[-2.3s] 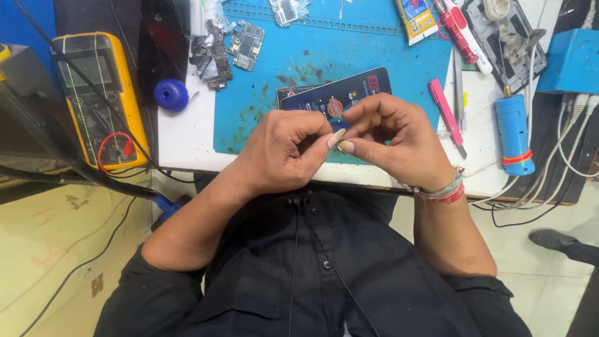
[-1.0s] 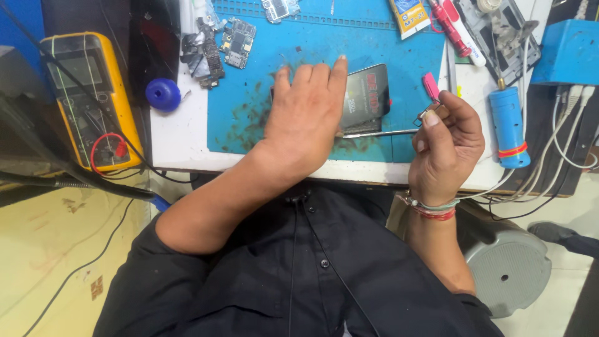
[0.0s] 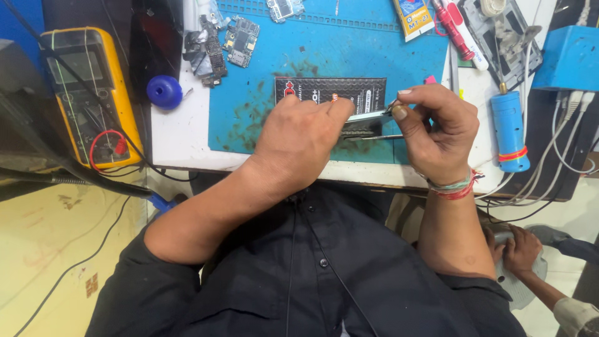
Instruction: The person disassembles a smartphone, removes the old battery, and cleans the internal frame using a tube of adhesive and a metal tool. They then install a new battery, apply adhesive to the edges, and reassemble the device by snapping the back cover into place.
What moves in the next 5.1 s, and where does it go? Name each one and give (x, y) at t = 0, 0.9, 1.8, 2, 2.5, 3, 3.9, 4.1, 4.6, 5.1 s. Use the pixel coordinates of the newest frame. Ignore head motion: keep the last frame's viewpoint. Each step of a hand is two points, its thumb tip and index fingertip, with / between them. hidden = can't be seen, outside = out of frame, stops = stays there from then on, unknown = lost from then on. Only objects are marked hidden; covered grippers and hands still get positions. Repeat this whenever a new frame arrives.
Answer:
black phone display panel: (346, 118) (349, 120) (303, 87) (307, 95) (305, 115) (345, 91) (363, 78) (362, 78) (364, 78) (367, 66)
smartphone body with silver inner frame: (346, 119) (350, 120) (304, 86) (308, 95) (306, 117) (345, 93) (361, 83) (360, 83) (362, 83) (368, 102)
small SIM card tray: (392, 107) (382, 115) hidden hidden hidden hidden hidden hidden hidden hidden
flat black printed package: (330, 97) (330, 97) (330, 97) (330, 97) (310, 142) (347, 115) (366, 105) (365, 105) (365, 106) hidden
left hand: (333, 124)/(340, 117) (334, 124)/(342, 115) (294, 98)/(289, 60) (305, 103)/(299, 69) (316, 163)/(290, 94) (332, 128)/(331, 55) (356, 117)/(359, 36) (357, 116)/(358, 37) (358, 116)/(360, 37) (355, 115)/(338, 21)
right hand: (397, 106)/(405, 96) (391, 121)/(388, 111) (353, 100)/(363, 76) (366, 113)/(377, 92) (358, 134)/(369, 117) (408, 113)/(424, 101) (423, 77)/(438, 68) (415, 85)/(428, 74) (423, 81)/(442, 75) (455, 81)/(460, 74)

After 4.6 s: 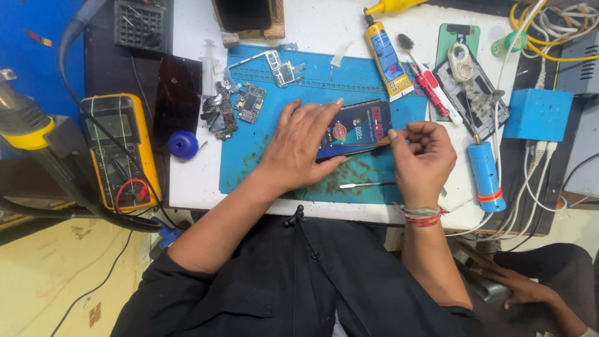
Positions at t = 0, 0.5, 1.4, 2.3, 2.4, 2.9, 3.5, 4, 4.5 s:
black phone display panel: (344, 130) (346, 122) (266, 145) (247, 147) (248, 148) (245, 147) (245, 149) stops
smartphone body with silver inner frame: (344, 133) (351, 149) (330, 129) stops
clear protective film: hidden hidden hidden hidden hidden (243, 147) (251, 149) (254, 151) (212, 186)
left hand: (342, 161)/(338, 100) (339, 160)/(320, 90) (275, 182)/(240, 108) (267, 174)/(243, 118) (270, 177)/(244, 120) (269, 176)/(244, 119) (268, 178)/(242, 119) (272, 179)/(248, 122) (271, 180)/(247, 125)
right hand: (394, 131)/(409, 126) (418, 131)/(422, 126) (291, 138)/(292, 125) (280, 172)/(277, 153) (284, 175)/(282, 153) (287, 166)/(278, 154) (280, 158)/(274, 158) (266, 157)/(277, 173) (220, 231)/(224, 221)

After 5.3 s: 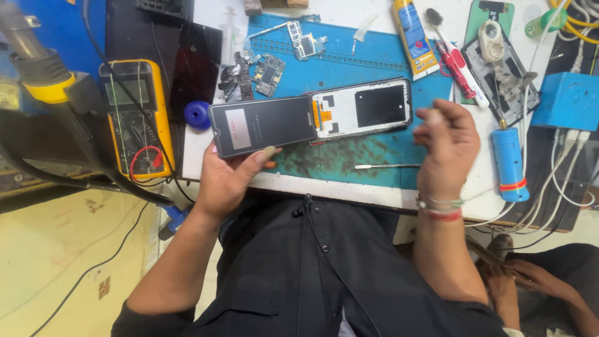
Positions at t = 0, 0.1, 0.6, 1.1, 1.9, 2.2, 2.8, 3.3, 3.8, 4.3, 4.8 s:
yellow and blue adhesive tube: (415, 36) (415, 36) (413, 33) (389, 112) (345, 162) (397, 114) (355, 108) (353, 109) (362, 109) (383, 107) (412, 106)
left hand: (266, 153)/(267, 130) (254, 154)/(253, 132) (227, 164)/(219, 137) (275, 158)/(276, 129) (273, 135)/(289, 130) (321, 154)/(321, 149) (339, 164)/(329, 157) (340, 164)/(330, 158) stops
right hand: (436, 110)/(439, 103) (408, 104)/(426, 90) (408, 63)/(431, 40) (407, 126)/(393, 118) (361, 174)/(357, 152) (407, 126)/(410, 109) (360, 116)/(366, 98) (358, 116)/(365, 100) (369, 115)/(378, 102) (391, 114)/(400, 101) (418, 112)/(429, 105)

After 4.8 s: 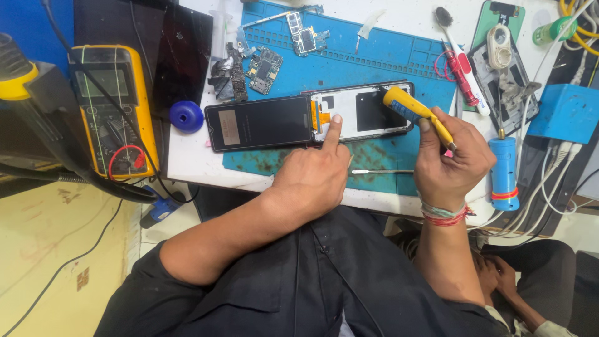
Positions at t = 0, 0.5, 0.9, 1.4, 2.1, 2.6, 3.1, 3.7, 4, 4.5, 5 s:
yellow and blue adhesive tube: (417, 112) (448, 112) (451, 118) (474, 125) (480, 103) (376, 152) (374, 154) (375, 161) (363, 162) (438, 96) (479, 43)
left hand: (336, 168)/(327, 164) (338, 167)/(329, 162) (340, 166)/(330, 159) (346, 161)/(331, 158) (352, 107)/(361, 107) (308, 98)/(349, 86) (310, 102)/(351, 90) (311, 104)/(346, 92) (304, 105)/(332, 90) (343, 119)/(353, 89) (377, 165)/(376, 121)
right hand: (422, 118)/(434, 112) (455, 120)/(466, 111) (458, 125)/(468, 115) (482, 134)/(490, 125) (503, 126)/(496, 103) (393, 158)/(390, 144) (392, 161)/(391, 146) (383, 173)/(394, 160) (365, 176)/(377, 172) (449, 118)/(455, 89) (452, 135)/(465, 126)

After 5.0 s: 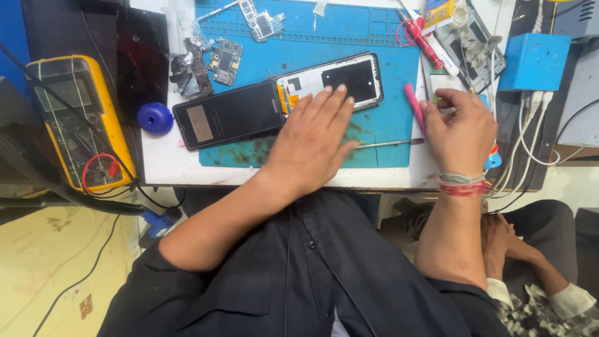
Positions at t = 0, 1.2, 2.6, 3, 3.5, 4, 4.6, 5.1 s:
metal tweezers: (429, 86) (332, 90) (377, 76) (409, 65) (437, 66) (430, 85) (430, 77) (422, 54)
left hand: (354, 145)/(348, 100) (354, 170)/(337, 111) (356, 167)/(344, 95) stops
right hand: (431, 106)/(443, 95) (305, 93)/(301, 81) (351, 66)/(354, 68) (377, 63)/(382, 57) (402, 60)/(406, 56) (400, 69)/(404, 71) (397, 63)/(405, 57) (382, 62)/(386, 55)

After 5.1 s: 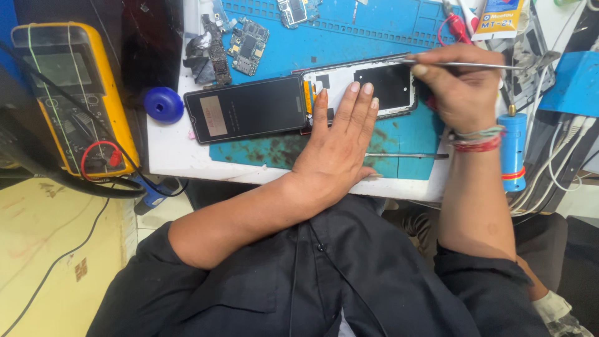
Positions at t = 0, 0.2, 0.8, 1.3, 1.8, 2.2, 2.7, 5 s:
metal tweezers: (463, 65) (413, 74) (385, 75) (386, 79) (483, 62) (470, 129) (497, 153) (364, 138)
pink utility knife: (432, 104) (474, 125) (446, 114) stops
left hand: (374, 175)/(373, 102) (374, 173)/(374, 100) (372, 172)/(369, 100) (371, 171)/(366, 103) (370, 170)/(372, 99) (382, 156)/(389, 106) (382, 164)/(381, 149) outside
right hand: (416, 67)/(422, 59) (377, 77)/(384, 66) (354, 79)/(356, 69) (350, 76)/(353, 76) (442, 64)/(445, 54) (444, 127)/(445, 117) (474, 139)/(477, 131) (334, 132)/(334, 116)

